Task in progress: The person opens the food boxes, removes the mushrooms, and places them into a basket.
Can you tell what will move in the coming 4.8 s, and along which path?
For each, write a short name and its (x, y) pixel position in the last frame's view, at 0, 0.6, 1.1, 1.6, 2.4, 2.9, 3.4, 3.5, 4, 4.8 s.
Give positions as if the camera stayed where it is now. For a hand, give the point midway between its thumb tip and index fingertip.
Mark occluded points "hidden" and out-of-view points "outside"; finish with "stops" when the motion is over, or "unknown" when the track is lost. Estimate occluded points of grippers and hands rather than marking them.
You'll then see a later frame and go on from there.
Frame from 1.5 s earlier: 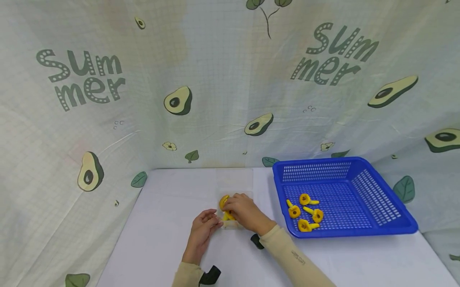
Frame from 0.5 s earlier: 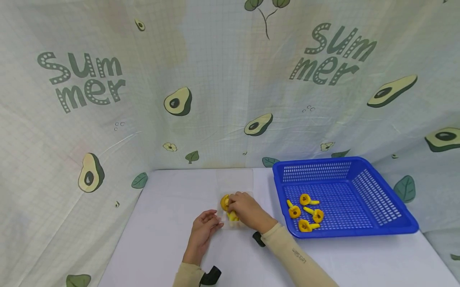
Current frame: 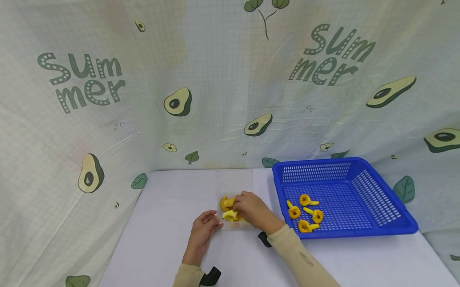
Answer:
small yellow mushroom with pale stem: (231, 214) (238, 210) (262, 202) (280, 202) (296, 202) (305, 201) (310, 200) (310, 199) (305, 213) (305, 213)
right hand: (236, 215) (247, 215) (272, 210) (290, 210) (307, 211) (316, 211) (321, 209) (321, 207) (308, 208) (261, 215)

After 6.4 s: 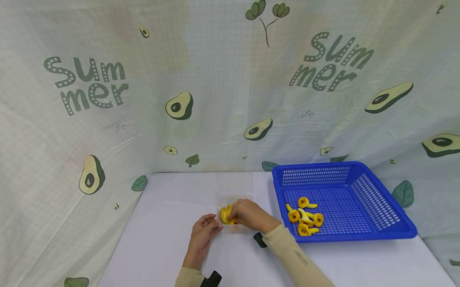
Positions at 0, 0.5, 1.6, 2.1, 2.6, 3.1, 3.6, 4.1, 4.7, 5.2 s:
right hand: (233, 224) (233, 227) (233, 225) (232, 223) (231, 221) (231, 220) (230, 219) (229, 213) (228, 214) (232, 218)

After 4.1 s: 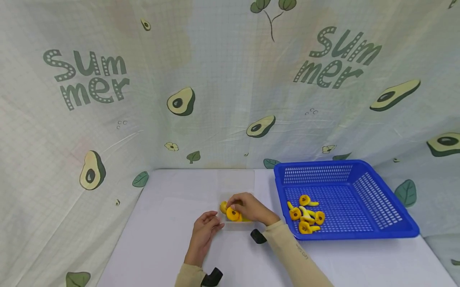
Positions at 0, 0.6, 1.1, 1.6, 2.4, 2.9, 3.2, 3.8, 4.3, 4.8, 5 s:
small yellow mushroom: (234, 214) (232, 215) (236, 207) (245, 205) (284, 198) (315, 194) (307, 207) stops
right hand: (231, 210) (230, 212) (233, 216) (248, 215) (288, 208) (320, 198) (317, 199) (282, 212) (253, 218) (246, 220) (245, 219)

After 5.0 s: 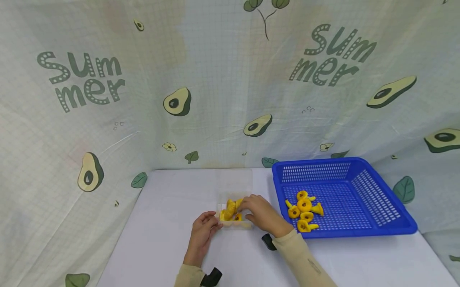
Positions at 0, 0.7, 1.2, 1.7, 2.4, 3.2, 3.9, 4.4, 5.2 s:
small yellow mushroom: (240, 219) (240, 219) (239, 219) (239, 219) (238, 218) (238, 206) (252, 205) (270, 206) (314, 200)
right hand: (243, 218) (241, 219) (240, 220) (239, 220) (239, 217) (241, 207) (256, 208) (275, 208) (324, 203)

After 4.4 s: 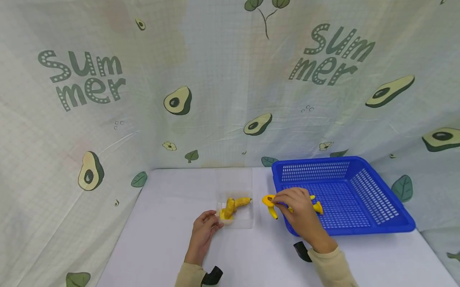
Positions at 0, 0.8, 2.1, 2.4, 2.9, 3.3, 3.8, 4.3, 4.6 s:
small yellow mushroom: (270, 203) (314, 198) (333, 200) stops
right hand: (275, 207) (324, 201) (279, 213) (264, 215) (247, 210) (240, 208) (235, 207) stops

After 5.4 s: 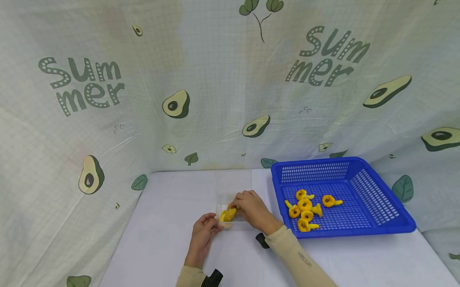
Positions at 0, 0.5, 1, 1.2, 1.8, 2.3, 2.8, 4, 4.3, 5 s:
large yellow mushroom: (229, 214) (230, 210) (245, 202) (254, 198) (279, 194) (305, 193) (297, 214) stops
right hand: (234, 213) (239, 208) (258, 202) (268, 200) (295, 198) (321, 192) (315, 195) (238, 216) (237, 219) (238, 221)

